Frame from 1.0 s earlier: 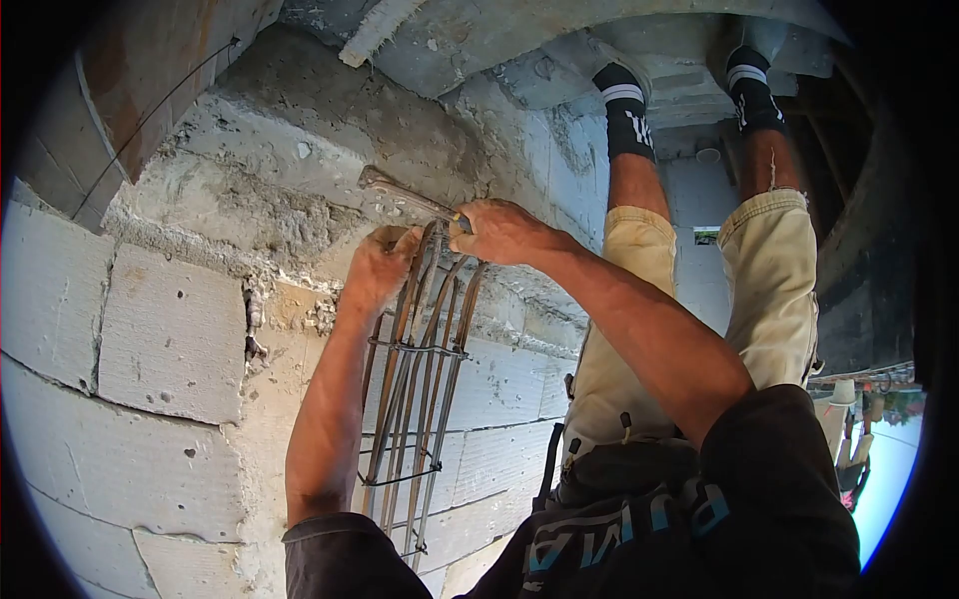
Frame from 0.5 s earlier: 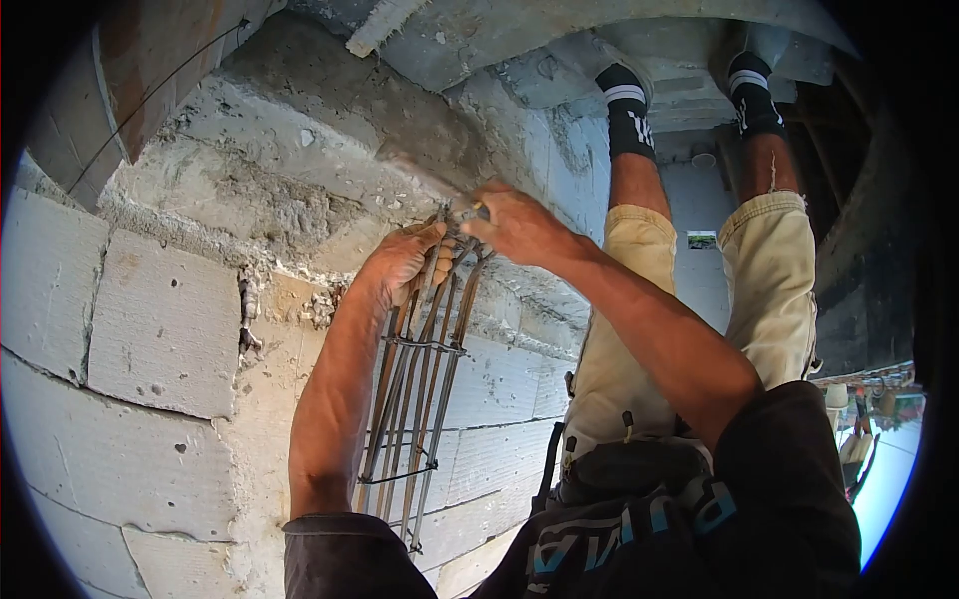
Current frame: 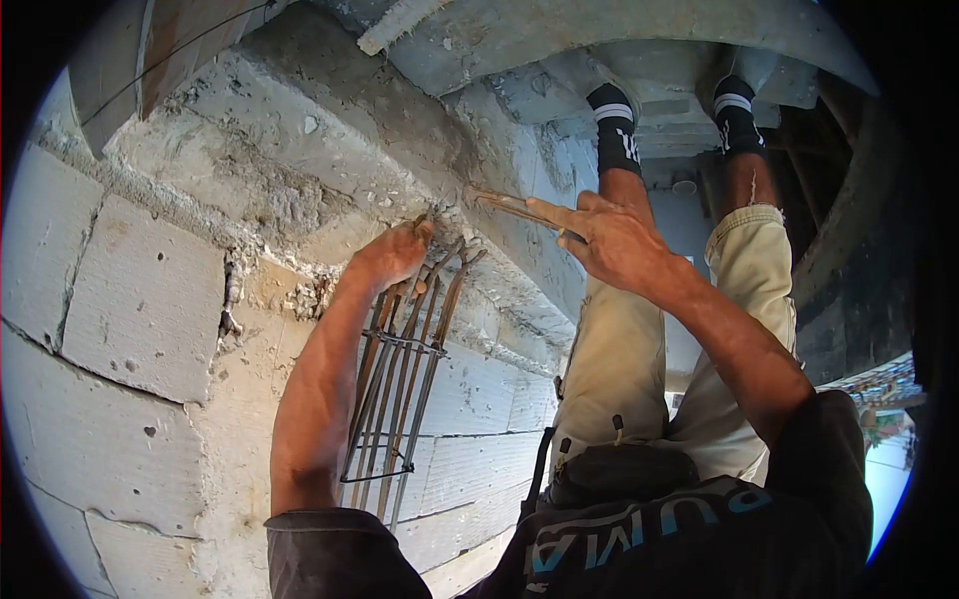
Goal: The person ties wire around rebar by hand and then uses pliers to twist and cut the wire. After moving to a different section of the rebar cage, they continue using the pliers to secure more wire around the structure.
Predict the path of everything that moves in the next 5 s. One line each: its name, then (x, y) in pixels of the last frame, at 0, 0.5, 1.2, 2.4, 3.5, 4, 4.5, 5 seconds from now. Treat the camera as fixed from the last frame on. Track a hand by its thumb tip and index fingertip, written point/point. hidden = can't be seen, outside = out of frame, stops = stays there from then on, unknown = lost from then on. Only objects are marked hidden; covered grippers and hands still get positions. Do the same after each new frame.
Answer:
long metal pliers: (524, 211) (498, 218) (489, 233) (494, 225) (501, 231) (498, 226) (486, 223) (504, 226)
left hand: (432, 224)/(413, 250) (428, 211)/(435, 245) (428, 212)/(423, 239) (423, 213)/(422, 242) (413, 210)/(427, 232) (409, 210)/(423, 234) (416, 214)/(430, 240) (404, 215)/(426, 240)
right hand: (566, 244)/(534, 206) (544, 239)/(497, 223) (548, 251)/(503, 225) (531, 237)/(548, 219) (529, 226)/(555, 263) (529, 259)/(554, 247) (526, 217)/(557, 236) (523, 228)/(557, 240)

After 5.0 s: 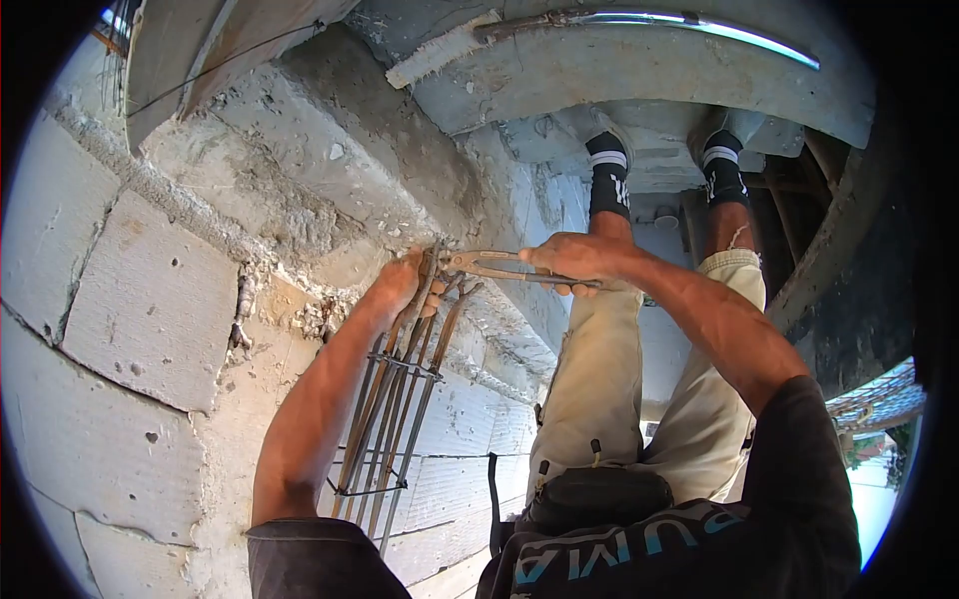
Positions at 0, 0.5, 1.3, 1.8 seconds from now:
long metal pliers: (506, 265) (498, 255) stops
left hand: (414, 247)/(431, 272) (315, 248)/(333, 257) (385, 294)/(360, 312) (364, 320)/(366, 308)
right hand: (524, 268)/(552, 280) (532, 277)/(546, 248) (550, 248)/(537, 238) (557, 259)/(544, 253)

